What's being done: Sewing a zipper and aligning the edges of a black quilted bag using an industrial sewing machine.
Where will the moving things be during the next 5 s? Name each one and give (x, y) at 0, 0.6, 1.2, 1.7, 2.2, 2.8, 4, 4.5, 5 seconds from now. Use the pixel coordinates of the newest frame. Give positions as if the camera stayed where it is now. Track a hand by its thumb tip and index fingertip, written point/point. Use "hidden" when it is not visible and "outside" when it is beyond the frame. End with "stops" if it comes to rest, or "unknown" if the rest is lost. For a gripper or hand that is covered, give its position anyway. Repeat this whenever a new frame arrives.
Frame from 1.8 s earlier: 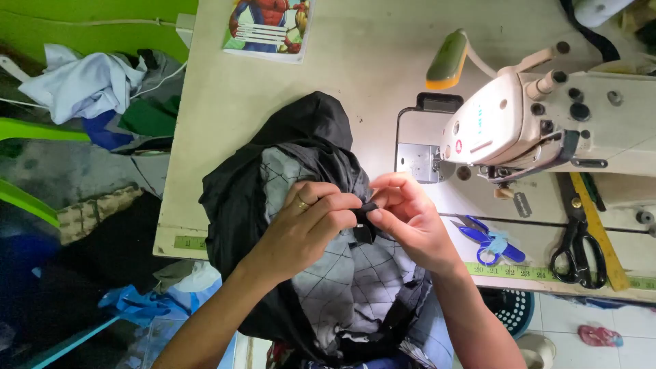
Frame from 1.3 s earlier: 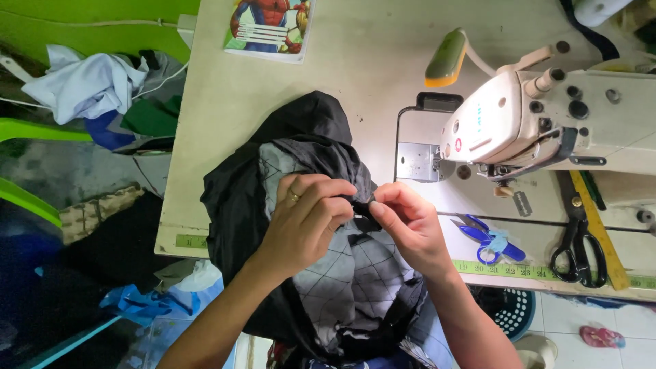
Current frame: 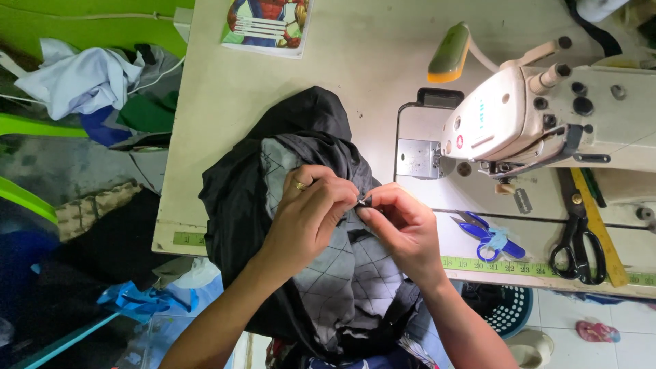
black bag with grey quilted lining: (311, 223) (309, 222) (309, 215) (308, 216) (309, 217) (312, 227) (311, 237) (316, 240) (317, 237)
left hand: (351, 198)/(355, 203) (356, 213)/(354, 212) (348, 232)/(354, 241) (340, 234)/(349, 241) (347, 227)/(359, 232) (359, 203)/(362, 197) (341, 200)/(345, 196) (354, 199)/(350, 193) (352, 190)/(346, 188)
right hand: (363, 211)/(365, 210) (367, 215)/(371, 210) (378, 236)/(377, 231) (378, 237)/(376, 234) (375, 239)/(374, 234) (374, 205)/(378, 206) (370, 149)/(367, 157) (372, 149)/(369, 155) (365, 195)/(372, 182)

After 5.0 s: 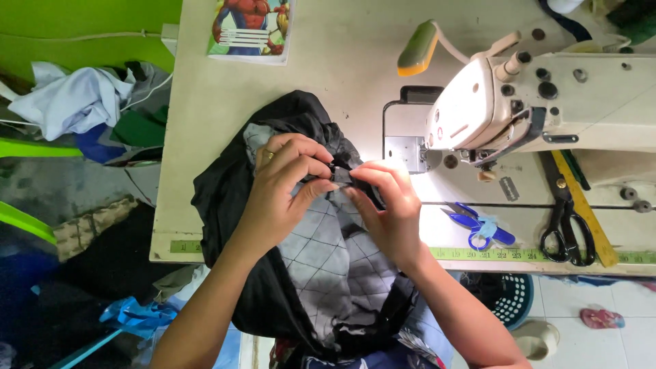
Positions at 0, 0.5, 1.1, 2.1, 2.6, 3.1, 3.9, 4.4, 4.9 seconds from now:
black bag with grey quilted lining: (305, 228) (304, 225) (301, 224) (302, 222) (299, 221) (296, 223) (288, 226) (291, 223) (297, 223)
left hand: (334, 179)/(329, 178) (337, 190)/(337, 185) (326, 187)/(332, 187) (334, 170)/(332, 168) (332, 170)/(332, 168) (307, 158)/(302, 159) (287, 121)/(282, 120) (285, 104)/(283, 103) (289, 124)/(288, 120)
right hand: (350, 185)/(354, 172) (351, 188)/(346, 189) (333, 175)/(336, 169) (347, 168)/(341, 176) (344, 171)/(336, 175) (346, 213)/(348, 205) (341, 168)/(343, 160) (340, 183)/(356, 156) (333, 197)/(341, 191)

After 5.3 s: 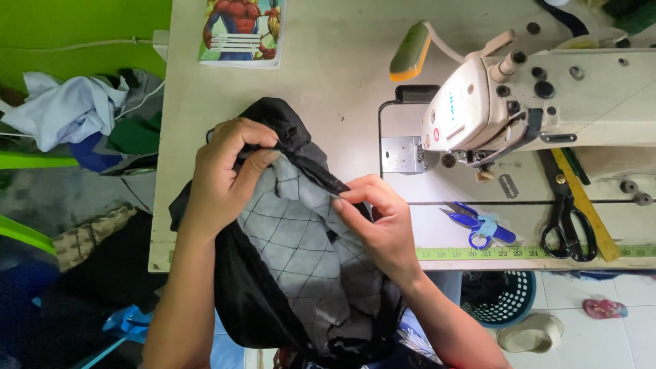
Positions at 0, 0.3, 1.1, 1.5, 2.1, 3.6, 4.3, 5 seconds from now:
black bag with grey quilted lining: (287, 232) (285, 233) (279, 234) (263, 235) (285, 217) (330, 200) (323, 194) (317, 195)
left hand: (274, 145)/(273, 145) (283, 162)/(284, 162) (273, 179)/(274, 180) (176, 209)/(176, 204) (407, 159)/(406, 164) (433, 188)/(437, 183) (430, 175)/(433, 166) (427, 166)/(429, 158)
right hand: (336, 205)/(338, 204) (319, 202)/(320, 192) (325, 204)/(330, 202) (257, 225)/(256, 214) (417, 206)/(422, 196) (436, 201)/(436, 186) (438, 192)/(437, 175) (432, 190)/(429, 174)

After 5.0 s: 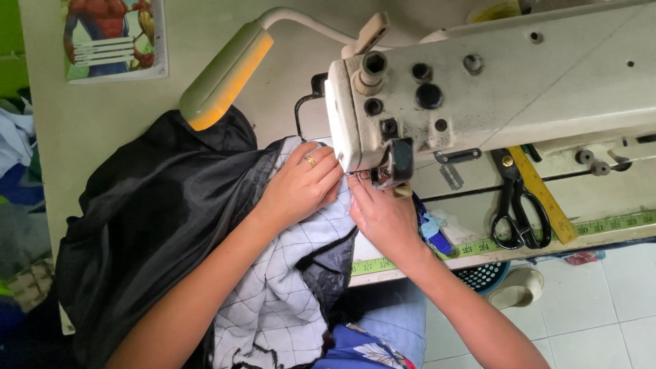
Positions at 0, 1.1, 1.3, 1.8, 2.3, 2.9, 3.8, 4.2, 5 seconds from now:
black bag with grey quilted lining: (210, 236) (208, 235) (209, 233) (207, 237) (209, 235) (219, 247) (222, 258) stops
left hand: (339, 179)/(341, 167) (338, 176)/(339, 163) (341, 164)/(337, 161) (342, 167)/(338, 163) (340, 163)/(332, 164) (303, 242)/(317, 235) (293, 251)/(289, 258) (281, 246)/(284, 255) (312, 303)/(304, 279)
right hand: (355, 200)/(350, 181) (450, 187)/(451, 167) (640, 153)/(632, 154) (603, 163)/(623, 144) (583, 180)/(619, 161) (381, 285)/(368, 270) (354, 274)/(349, 262) (365, 279)/(358, 263) (361, 298)/(357, 281)

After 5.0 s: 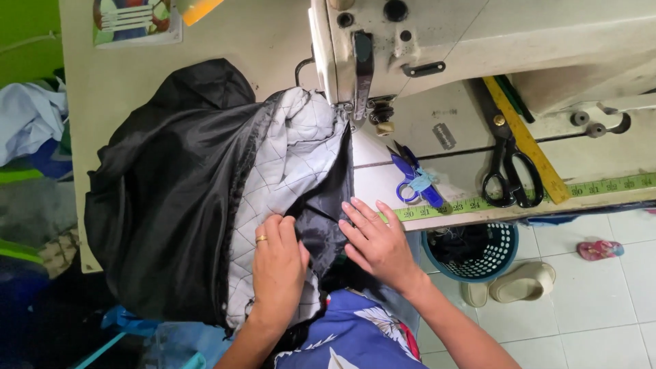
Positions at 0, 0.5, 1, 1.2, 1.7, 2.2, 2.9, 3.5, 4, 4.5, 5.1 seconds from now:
black bag with grey quilted lining: (220, 195) (226, 202) (231, 200) (230, 199) (234, 200) (235, 194) (236, 190) (234, 191) (234, 191) (230, 189) (225, 189)
left hand: (299, 247)/(291, 221) (264, 267)/(278, 236) (300, 229)/(313, 205) (328, 234)/(308, 207) (299, 206)/(292, 206) (353, 225)/(349, 232) (347, 226)/(346, 239) (352, 224)/(349, 237) (357, 221)/(359, 217) (360, 223)/(355, 225) (342, 173)/(333, 167)
right hand: (345, 241)/(341, 224) (351, 234)/(347, 227) (355, 233)/(350, 226) (355, 232)/(350, 225) (353, 235)/(349, 226) (356, 234)/(354, 228) (357, 232)/(355, 227) (357, 234)/(355, 228) (358, 235)/(360, 233) (374, 233)/(365, 221) (355, 228)/(347, 205)

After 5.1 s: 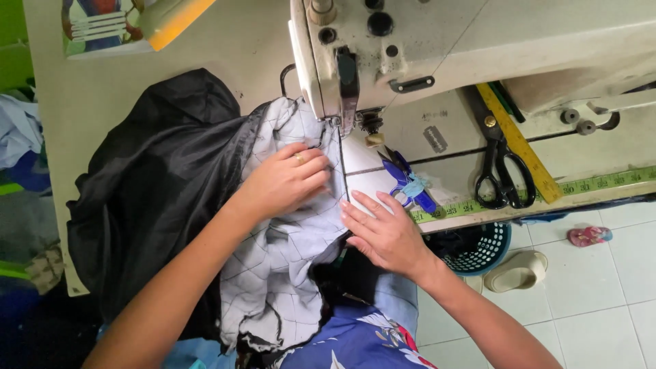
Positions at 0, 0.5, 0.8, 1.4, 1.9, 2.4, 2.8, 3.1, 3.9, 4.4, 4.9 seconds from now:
black bag with grey quilted lining: (208, 207) (207, 195) (204, 193) (199, 190) (200, 183) (198, 180) (194, 174) (194, 167) (196, 150) (193, 138) (184, 148)
left hand: (331, 184)/(321, 178) (324, 181)/(328, 166) (318, 181)/(314, 178) (315, 183)/(332, 171) (315, 180)/(332, 166) (313, 174)/(330, 163) (312, 162)/(329, 150) (311, 153)/(325, 143) (309, 131)/(315, 126) (305, 110)/(308, 104) (284, 265)/(288, 230)
right hand: (347, 240)/(338, 216) (341, 237)/(334, 212) (342, 236)/(333, 211) (341, 235)/(332, 210) (338, 229)/(332, 206) (337, 223)/(330, 200) (335, 209)/(330, 187) (335, 200)/(330, 178) (335, 177)/(331, 160) (333, 160)/(331, 137) (343, 235)/(334, 223)

